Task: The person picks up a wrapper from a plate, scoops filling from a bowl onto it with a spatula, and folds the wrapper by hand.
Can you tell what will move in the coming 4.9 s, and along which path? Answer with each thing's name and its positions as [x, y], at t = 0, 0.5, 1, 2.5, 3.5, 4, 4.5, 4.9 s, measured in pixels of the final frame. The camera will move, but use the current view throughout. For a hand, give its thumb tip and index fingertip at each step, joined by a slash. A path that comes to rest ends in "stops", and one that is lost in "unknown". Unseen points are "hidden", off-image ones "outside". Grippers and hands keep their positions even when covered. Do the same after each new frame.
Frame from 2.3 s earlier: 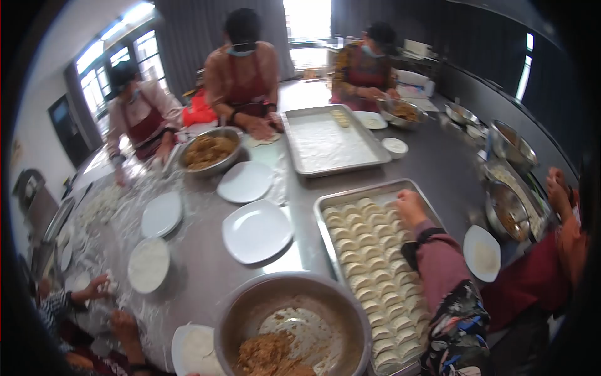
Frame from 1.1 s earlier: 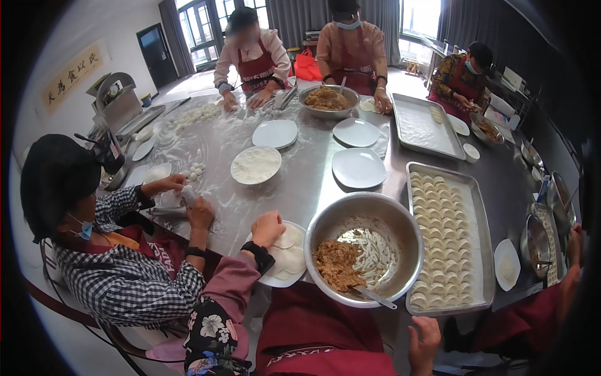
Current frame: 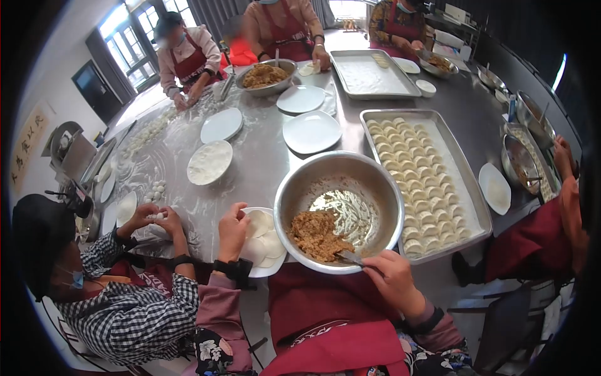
flat metal filling spatula: [355, 259] [365, 243] [360, 249] [358, 242] [323, 264] [351, 244] [347, 249] [354, 248]
round white dumpling wrapper: [243, 218] [237, 255] [243, 264] [289, 269] [306, 249] [270, 252] [274, 256] [276, 259]
left hand: [247, 218]/[246, 209] [225, 256]/[228, 247] [238, 268]/[239, 254] [278, 271]/[283, 257] [265, 249]/[304, 234] [235, 258]/[262, 239] unknown
right hand: [366, 269]/[367, 262] [377, 243]/[376, 240] [370, 250]/[369, 247] [371, 229]/[365, 233] [345, 296]/[336, 289] [372, 253]/[366, 246] [368, 252]/[362, 247] [372, 249]/[366, 245]

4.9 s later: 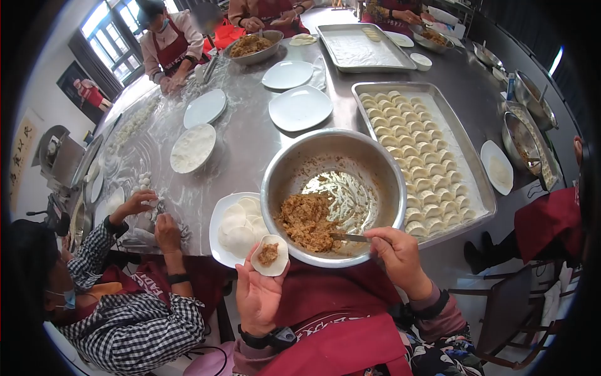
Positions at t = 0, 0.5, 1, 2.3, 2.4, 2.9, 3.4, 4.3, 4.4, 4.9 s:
flat metal filling spatula: [355, 238] [355, 237] [334, 233] [350, 252] [335, 263] [344, 272] [347, 270] [353, 267] [352, 271] [340, 264]
round white dumpling wrapper: [269, 255] [271, 255] [273, 255] [255, 255] [261, 258] [311, 270] stops
right hand: [375, 240]/[369, 235] [376, 230]/[367, 228] [378, 229]/[366, 224] [371, 257]/[364, 252] [357, 268]/[348, 264] [340, 287]/[336, 281] [327, 272]/[331, 267] [332, 273]/[336, 260] stops

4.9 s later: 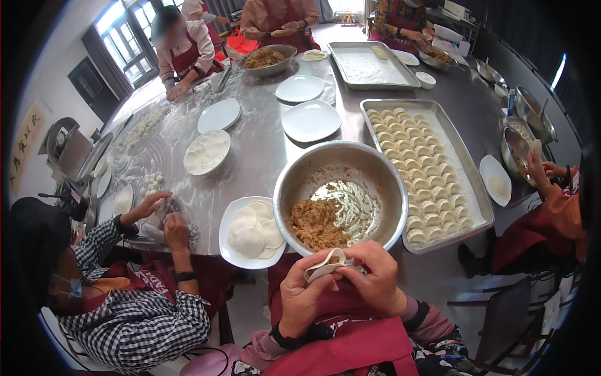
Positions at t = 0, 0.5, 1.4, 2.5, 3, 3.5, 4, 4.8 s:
flat metal filling spatula: [349, 259] [339, 252] [337, 253] [331, 251] hidden hidden hidden [343, 275]
round white dumpling wrapper: [327, 264] [322, 274] [322, 271] [322, 272] [316, 270] [316, 272] [320, 275] [323, 277]
left hand: [329, 276]/[324, 253] [329, 280]/[325, 258] [324, 278]/[322, 257] [326, 284]/[322, 259] [318, 279]/[315, 253] [313, 275]/[310, 252] [322, 281]/[320, 260] [325, 283]/[317, 257]
right hand: [339, 269]/[347, 258] [340, 272]/[341, 261] [337, 276]/[339, 268] [329, 274]/[332, 267] [323, 273]/[326, 268] [320, 276]/[321, 269] [324, 274]/[323, 268] [323, 279]/[322, 262]

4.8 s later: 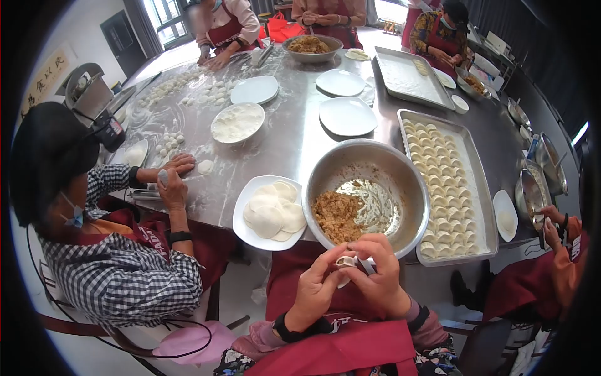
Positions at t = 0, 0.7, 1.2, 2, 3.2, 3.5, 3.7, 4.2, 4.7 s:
flat metal filling spatula: [366, 266] [363, 246] [371, 249] hidden hidden hidden hidden hidden hidden
round white dumpling wrapper: [345, 265] [354, 272] [361, 275] [368, 262] [375, 263] [372, 265] [365, 268] [359, 274] [370, 268]
left hand: [344, 272]/[342, 245] [351, 278]/[345, 246] [357, 275]/[358, 258] [371, 277]/[366, 243] [345, 253]/[371, 244] [348, 254]/[374, 245] [351, 250]/[378, 246] [353, 246]/[380, 252] [354, 248]/[382, 254]
right hand: [345, 267]/[350, 249] [352, 272]/[347, 259] [359, 274]/[357, 264] [374, 262]/[374, 252] [378, 260]/[377, 243] [372, 265]/[369, 252] [368, 268]/[365, 256] [361, 275]/[360, 267] [358, 278]/[361, 274]

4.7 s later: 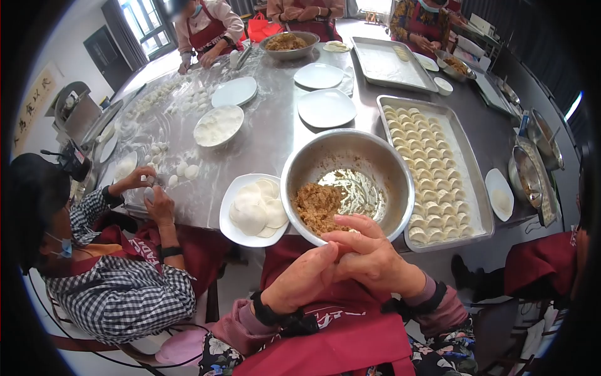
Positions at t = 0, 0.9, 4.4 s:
round white dumpling wrapper: [350, 262] [370, 248] [444, 115]
left hand: [329, 243]/[363, 246] [331, 229]/[373, 228] [243, 228]/[255, 217]
right hand: [340, 273]/[342, 268] [372, 251]/[371, 228] [445, 111]/[444, 109]

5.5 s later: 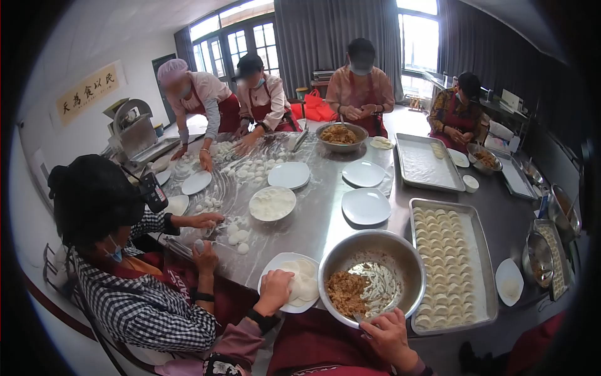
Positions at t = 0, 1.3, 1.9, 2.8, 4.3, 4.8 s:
flat metal filling spatula: [364, 321] [375, 300] [380, 298] [379, 297] [362, 312] [387, 301]
round white dumpling wrapper: [292, 276] [290, 302] [298, 306] [304, 304] hidden [311, 301]
left hand: [289, 287]/[292, 274] [283, 305]/[288, 295] [287, 307]/[296, 298] [285, 300]/[301, 294] unknown
right hand: [364, 337]/[364, 326] [385, 305]/[385, 302] [390, 297]/[388, 297] [394, 291]/[388, 292] [391, 313]/[385, 309] [397, 306]/[396, 303]

